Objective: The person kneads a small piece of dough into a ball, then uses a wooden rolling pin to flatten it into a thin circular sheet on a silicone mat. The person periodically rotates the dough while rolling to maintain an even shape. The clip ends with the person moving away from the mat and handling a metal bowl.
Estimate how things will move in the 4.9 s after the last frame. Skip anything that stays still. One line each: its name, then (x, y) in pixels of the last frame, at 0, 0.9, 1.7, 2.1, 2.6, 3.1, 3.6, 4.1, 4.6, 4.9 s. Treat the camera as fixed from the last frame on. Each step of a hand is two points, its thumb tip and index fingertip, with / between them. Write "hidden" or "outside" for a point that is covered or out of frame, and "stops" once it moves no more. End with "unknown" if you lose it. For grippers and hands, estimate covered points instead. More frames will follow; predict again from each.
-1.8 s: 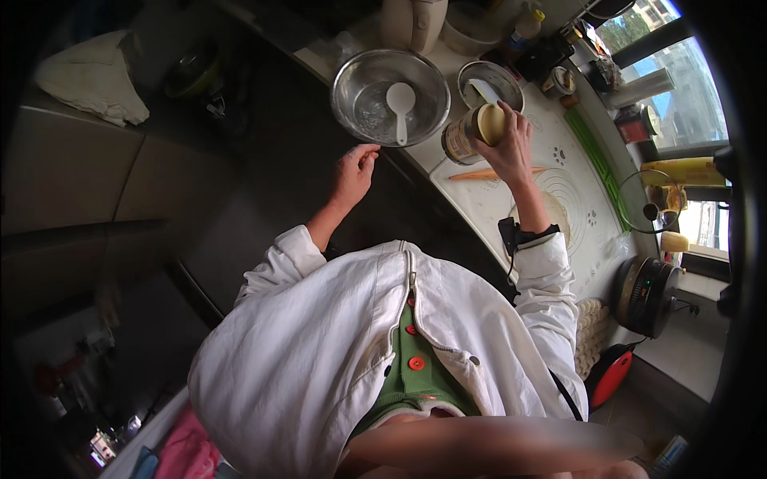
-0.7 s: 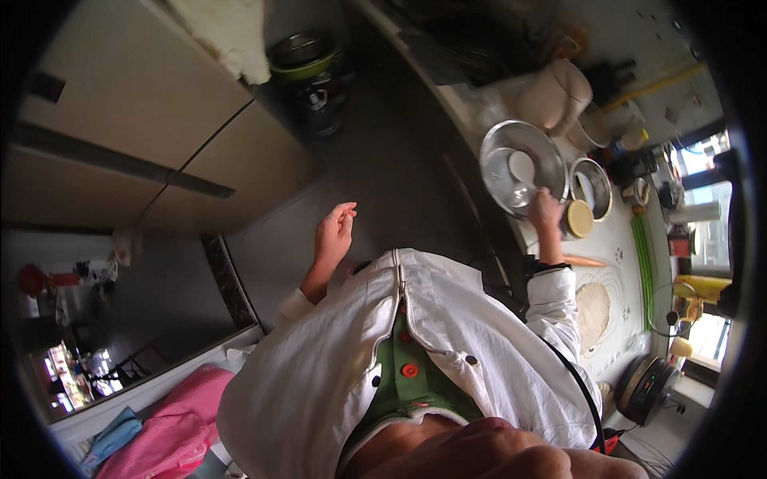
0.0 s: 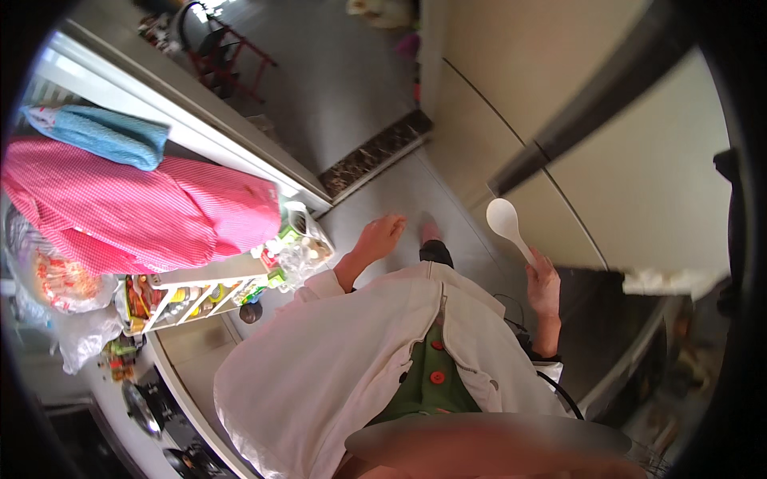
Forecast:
white plastic spoon: (507, 224) (302, 44) (192, 65) (151, 105) (139, 165) hidden hidden hidden hidden hidden
translucent plastic bag of flour: hidden hidden (134, 171) (134, 171) (134, 171) (129, 174) (140, 181) (140, 180) (151, 189) (166, 195)
left hand: (403, 230)/(405, 223) (319, 201)/(318, 205) (312, 135)/(314, 143) (245, 134)/(246, 140) (206, 125)/(208, 132) (162, 150)/(165, 160) (165, 144)/(164, 149) (155, 142)/(154, 146) (160, 149)/(161, 153) (172, 142)/(173, 147)
right hand: (533, 272)/(535, 254) (332, 37)/(324, 33) (208, 50)/(203, 51) (160, 93)/(159, 95) (143, 159)/(144, 159) (130, 172)/(123, 174) (150, 168)/(152, 171) (154, 166)/(154, 168) (147, 176)/(147, 177) (166, 179)/(164, 182)

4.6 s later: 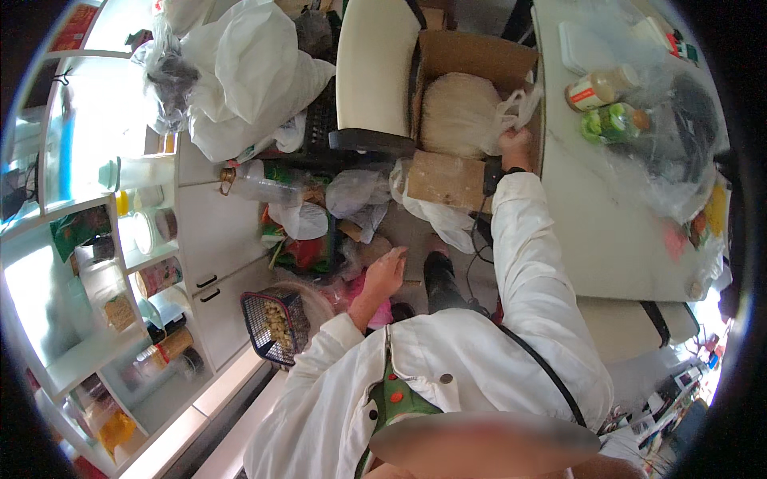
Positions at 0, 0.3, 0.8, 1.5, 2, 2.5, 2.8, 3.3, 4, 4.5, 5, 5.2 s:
large metal bowl: hidden hidden hidden hidden hidden hidden (108, 286) (108, 286) (108, 286) (108, 284) (110, 289) (111, 303)
left hand: (402, 261)/(404, 249) (375, 292)/(375, 280) (345, 327)/(343, 317) (318, 394)/(315, 389) (345, 414)/(344, 412) (294, 424)/(293, 421) (247, 397)/(246, 392) (191, 364)/(190, 358) (149, 323)/(149, 319) (144, 324)/(145, 322) (129, 317)/(131, 315) (118, 322)/(123, 317)
right hand: (503, 124)/(509, 118) (498, 137)/(500, 127) (503, 124)/(508, 121) (355, 291)/(358, 278) (325, 311)/(326, 294) (268, 370)/(267, 360) (224, 370)/(222, 361) (185, 340)/(183, 330) (141, 278)/(141, 271) (111, 278)/(116, 273) (113, 278)/(116, 279) (112, 290)/(115, 291)

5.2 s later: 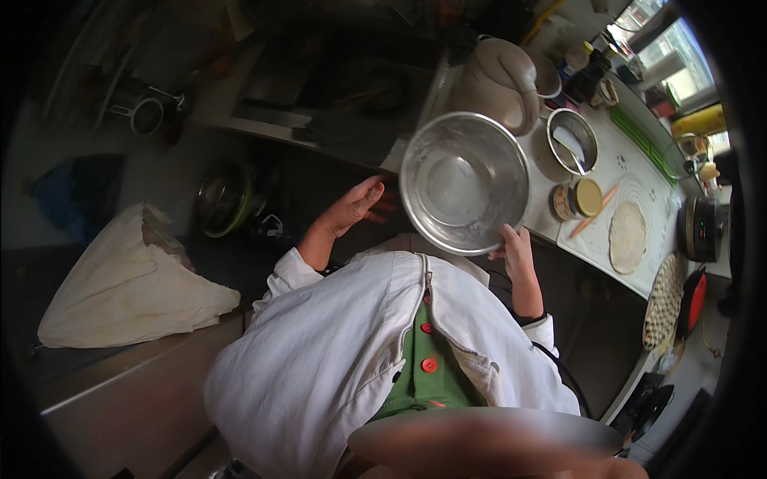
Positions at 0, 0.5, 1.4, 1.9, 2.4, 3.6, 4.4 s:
large metal bowl: (465, 183) (343, 89) (295, 60) (293, 56) (293, 54) (329, 89) (614, 289)
left hand: (381, 187)/(390, 184) (309, 121)/(320, 120) (275, 88)/(284, 89) (275, 85)/(283, 86) (277, 82)/(282, 83) (287, 124)/(294, 122) (577, 269)/(579, 268)
right hand: (501, 224)/(491, 228) (401, 94)/(404, 107) (336, 26)/(334, 21) (326, 24)/(319, 20) (329, 23)/(320, 21) (414, 124)/(408, 121) (623, 358)/(622, 348)

